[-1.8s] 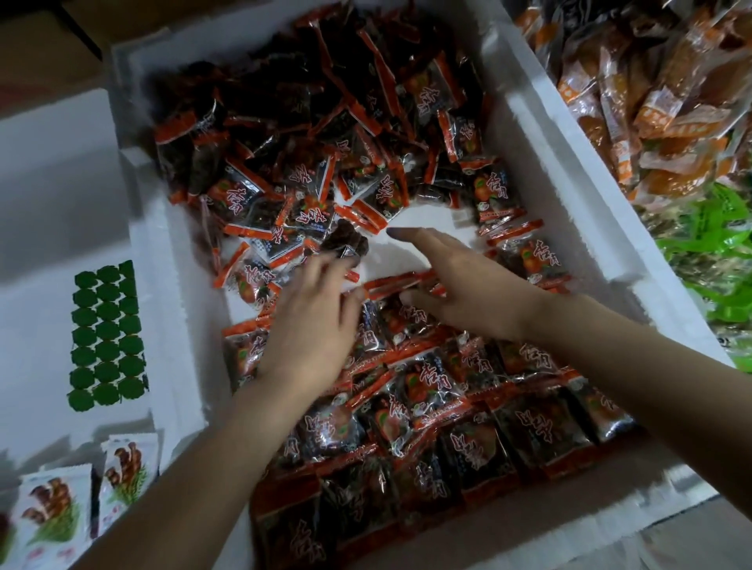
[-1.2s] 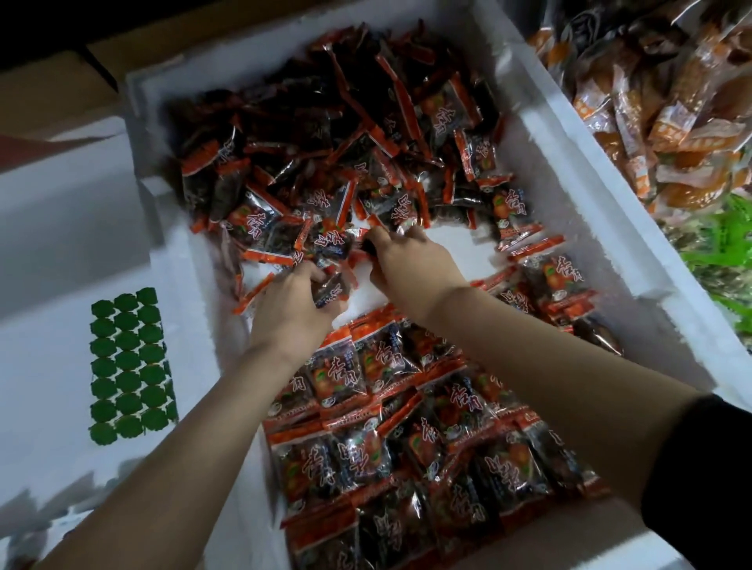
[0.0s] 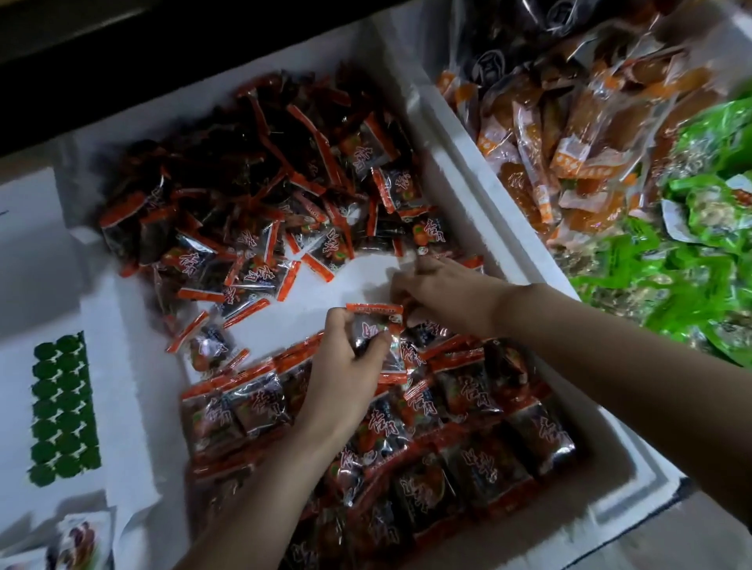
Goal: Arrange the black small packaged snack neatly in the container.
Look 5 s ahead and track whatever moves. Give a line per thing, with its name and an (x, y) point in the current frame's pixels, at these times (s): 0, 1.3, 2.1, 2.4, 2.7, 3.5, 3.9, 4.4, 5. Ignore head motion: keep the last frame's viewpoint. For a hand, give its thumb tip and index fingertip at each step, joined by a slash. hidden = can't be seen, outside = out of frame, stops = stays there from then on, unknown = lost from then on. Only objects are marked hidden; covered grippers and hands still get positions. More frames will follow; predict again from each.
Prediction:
black snack packet with orange edges: (376, 335) (319, 389) outside outside outside outside stops
black snack packet with orange edges: (421, 315) (397, 353) stops
black snack packet with orange edges: (208, 347) (208, 347) (208, 347) (208, 347) (208, 347) (218, 348) (223, 349) (216, 322) (259, 339)
black snack packet with orange edges: hidden hidden hidden hidden hidden (254, 275) (261, 274) (289, 303) (310, 329)
left hand: (392, 320)/(376, 327) (334, 392)/(327, 387) outside outside outside (215, 344)/(202, 296) (233, 359)/(212, 309) (244, 326)/(209, 308) (281, 316)/(262, 312)
right hand: (404, 316)/(388, 288) (381, 376)/(368, 321) (264, 539)/(268, 550) (242, 557)/(248, 553) outside/(235, 567) (260, 305)/(246, 253) (271, 286)/(257, 259) (284, 321)/(288, 302) (308, 312)/(317, 325)

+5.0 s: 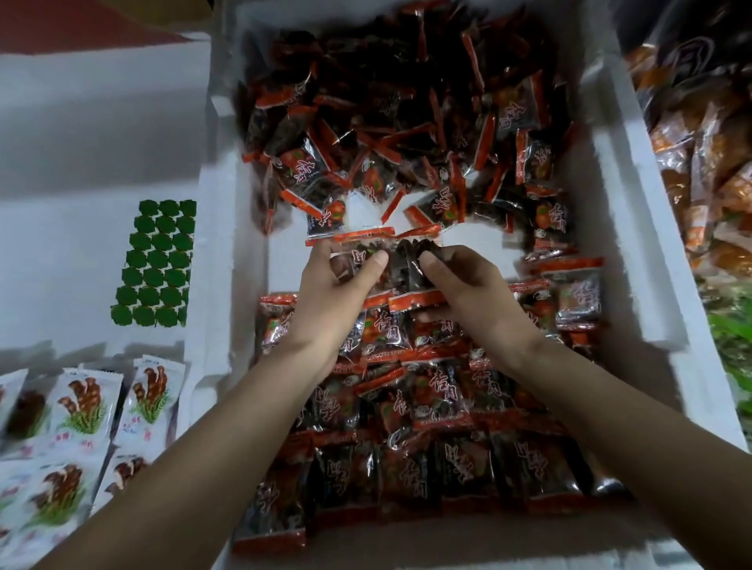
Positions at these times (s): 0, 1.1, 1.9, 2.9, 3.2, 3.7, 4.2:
black snack packet with orange edges: (358, 261) (355, 262) (301, 273) (314, 414) (384, 495) (397, 478) (410, 472)
black snack packet with orange edges: (414, 268) (404, 270) (414, 250) (345, 480) stops
left hand: (391, 244)/(367, 237) (383, 248)/(347, 228) (323, 268)/(311, 250) (304, 398)/(301, 351) (395, 474)/(368, 411) (360, 532)/(360, 471) (344, 527)/(350, 479)
right hand: (418, 250)/(414, 268) (410, 287)/(428, 243) (406, 256)/(424, 239) (360, 450)/(352, 389) (385, 497)/(377, 457) (401, 440)/(402, 447) (403, 467)/(401, 428)

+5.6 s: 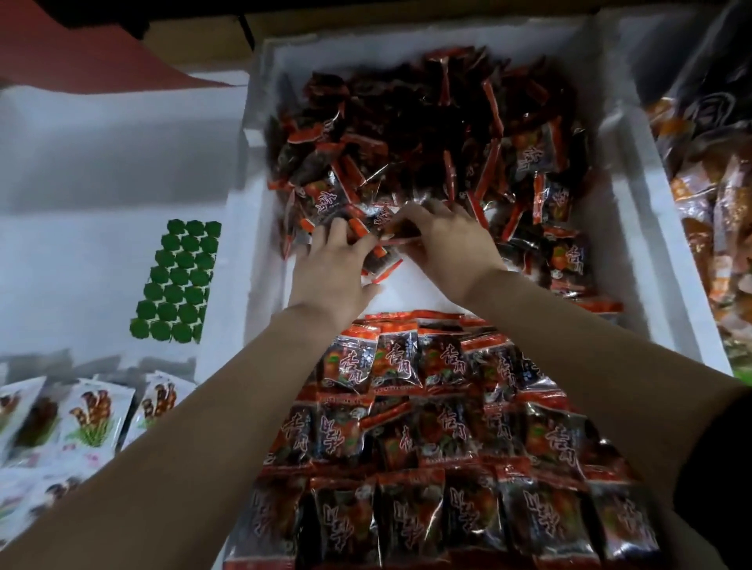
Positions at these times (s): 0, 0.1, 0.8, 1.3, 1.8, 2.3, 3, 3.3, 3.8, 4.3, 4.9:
black snack packet with orange edges: (403, 232) (408, 232) (439, 263) (465, 258) (469, 451) (480, 509) (490, 522) stops
black snack packet with orange edges: (376, 221) (376, 221) (375, 220) (386, 233) (331, 289) (418, 390) (573, 484) (569, 535) (554, 535) (562, 529) (562, 529)
black snack packet with orange edges: hidden hidden hidden hidden hidden hidden hidden hidden hidden (491, 218) (467, 206)
black snack packet with orange edges: hidden hidden hidden hidden hidden hidden hidden hidden hidden (375, 263) (375, 239)
left hand: (382, 276)/(375, 228) (382, 273)/(378, 231) (387, 237)/(358, 198) (398, 236)/(385, 229) (351, 293)/(349, 268) (442, 388)/(429, 385) (533, 520)/(543, 464) (508, 522)/(530, 465) (490, 534)/(524, 487) (404, 320)/(405, 283) (392, 260)/(392, 227)
right hand: (404, 238)/(394, 212) (410, 235)/(408, 210) (415, 273)/(433, 237) (447, 263)/(467, 240) (459, 457)/(465, 414) (461, 523)/(476, 447) (572, 459)/(561, 431) (549, 497)/(522, 460) (552, 536)/(523, 490) (482, 311)/(476, 256) (462, 231)/(468, 196)

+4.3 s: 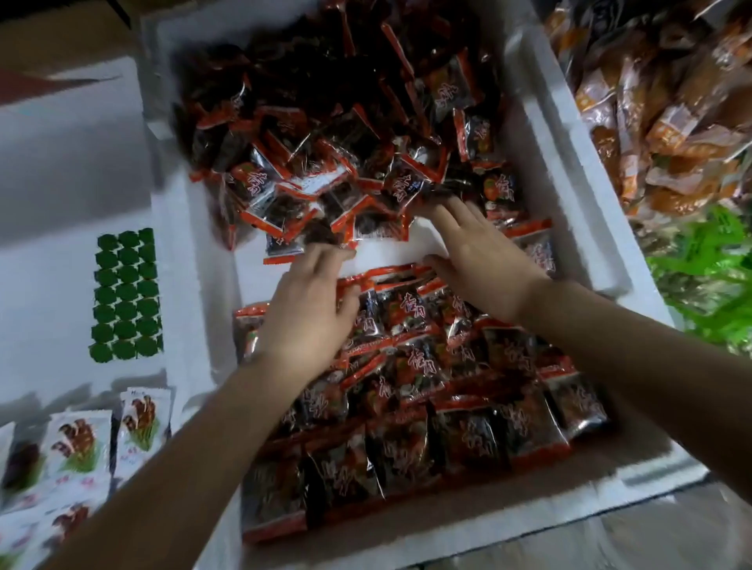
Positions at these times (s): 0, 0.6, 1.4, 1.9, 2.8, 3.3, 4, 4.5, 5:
black snack packet with orange edges: (417, 165) (392, 157) (440, 298) (562, 356) (592, 397) (581, 403) (566, 410) stops
black snack packet with orange edges: (317, 233) (313, 209) (393, 269) (497, 329) (514, 367) (513, 360) (308, 371) (267, 406) (270, 420)
left hand: (357, 281)/(352, 246) (335, 226)/(328, 193) (427, 246)/(435, 240) (546, 336)/(534, 304) (540, 376)/(517, 312) (530, 385)/(517, 324) (283, 474)/(292, 441) (256, 466)/(279, 432) (292, 318)/(292, 287)
right hand: (427, 255)/(411, 204) (396, 183)/(394, 146) (447, 266)/(424, 257) (556, 339)/(546, 309) (575, 369)/(554, 320) (514, 377)/(541, 359) (300, 362)/(316, 342) (273, 401)/(267, 365) (376, 245)/(376, 212)

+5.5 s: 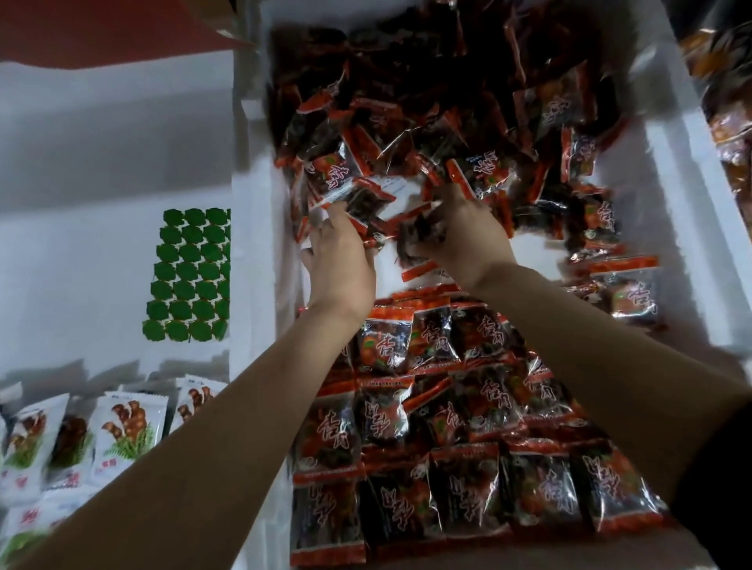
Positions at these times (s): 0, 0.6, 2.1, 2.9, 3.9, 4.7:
black snack packet with orange edges: (341, 229) (358, 227) (465, 381) (454, 408) stops
black snack packet with orange edges: (417, 241) (444, 217) hidden hidden (391, 416) (391, 416)
black snack packet with orange edges: (367, 202) (367, 202) (367, 202) (367, 202) (386, 212) (452, 307)
black snack packet with orange edges: hidden hidden (449, 260) (449, 260) (474, 204) (500, 389)
left hand: (367, 244)/(340, 201) (373, 223)/(346, 194) (431, 403)/(418, 350) (398, 416)/(403, 389) (394, 225)/(368, 183) (449, 292)/(463, 292)
right hand: (409, 246)/(434, 200) (448, 201)/(457, 190) (460, 373)/(467, 364) (450, 414)/(445, 362) (450, 209)/(465, 194) (496, 386)/(505, 351)

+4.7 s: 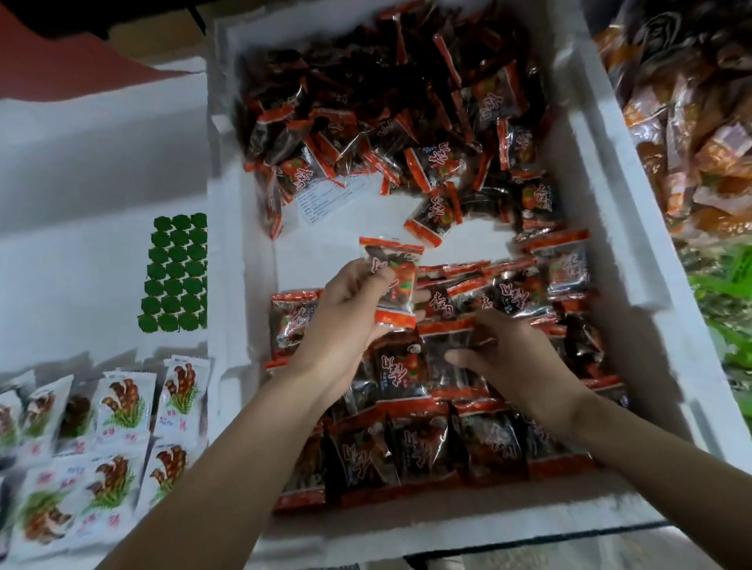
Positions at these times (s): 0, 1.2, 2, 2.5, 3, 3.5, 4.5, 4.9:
black snack packet with orange edges: (392, 282) (500, 361) (503, 361) (503, 361) (503, 361) (503, 361) hidden hidden
black snack packet with orange edges: (436, 163) (436, 163) (436, 163) (436, 163) (433, 162) (375, 195) (510, 343) (507, 349)
black snack packet with orange edges: (479, 205) (479, 205) (479, 205) (468, 201) (458, 198) (456, 192) (546, 335) (548, 326)
black snack packet with orange edges: (434, 216) (434, 216) (434, 216) (434, 216) (434, 222) (422, 224) (393, 227) (393, 227)
left hand: (388, 268)/(402, 269) (476, 372)/(470, 305) (458, 339)/(454, 307) (413, 189)/(396, 190) (422, 151)/(418, 163) (350, 156)/(351, 170) (514, 301)/(516, 312) (511, 301)/(512, 311)
right hand: (443, 353)/(455, 324) (502, 346)/(500, 309) (497, 272)/(491, 258) (426, 230)/(448, 167) (431, 239)/(456, 189) (422, 197)/(447, 165) (564, 384)/(577, 342) (560, 350)/(560, 324)

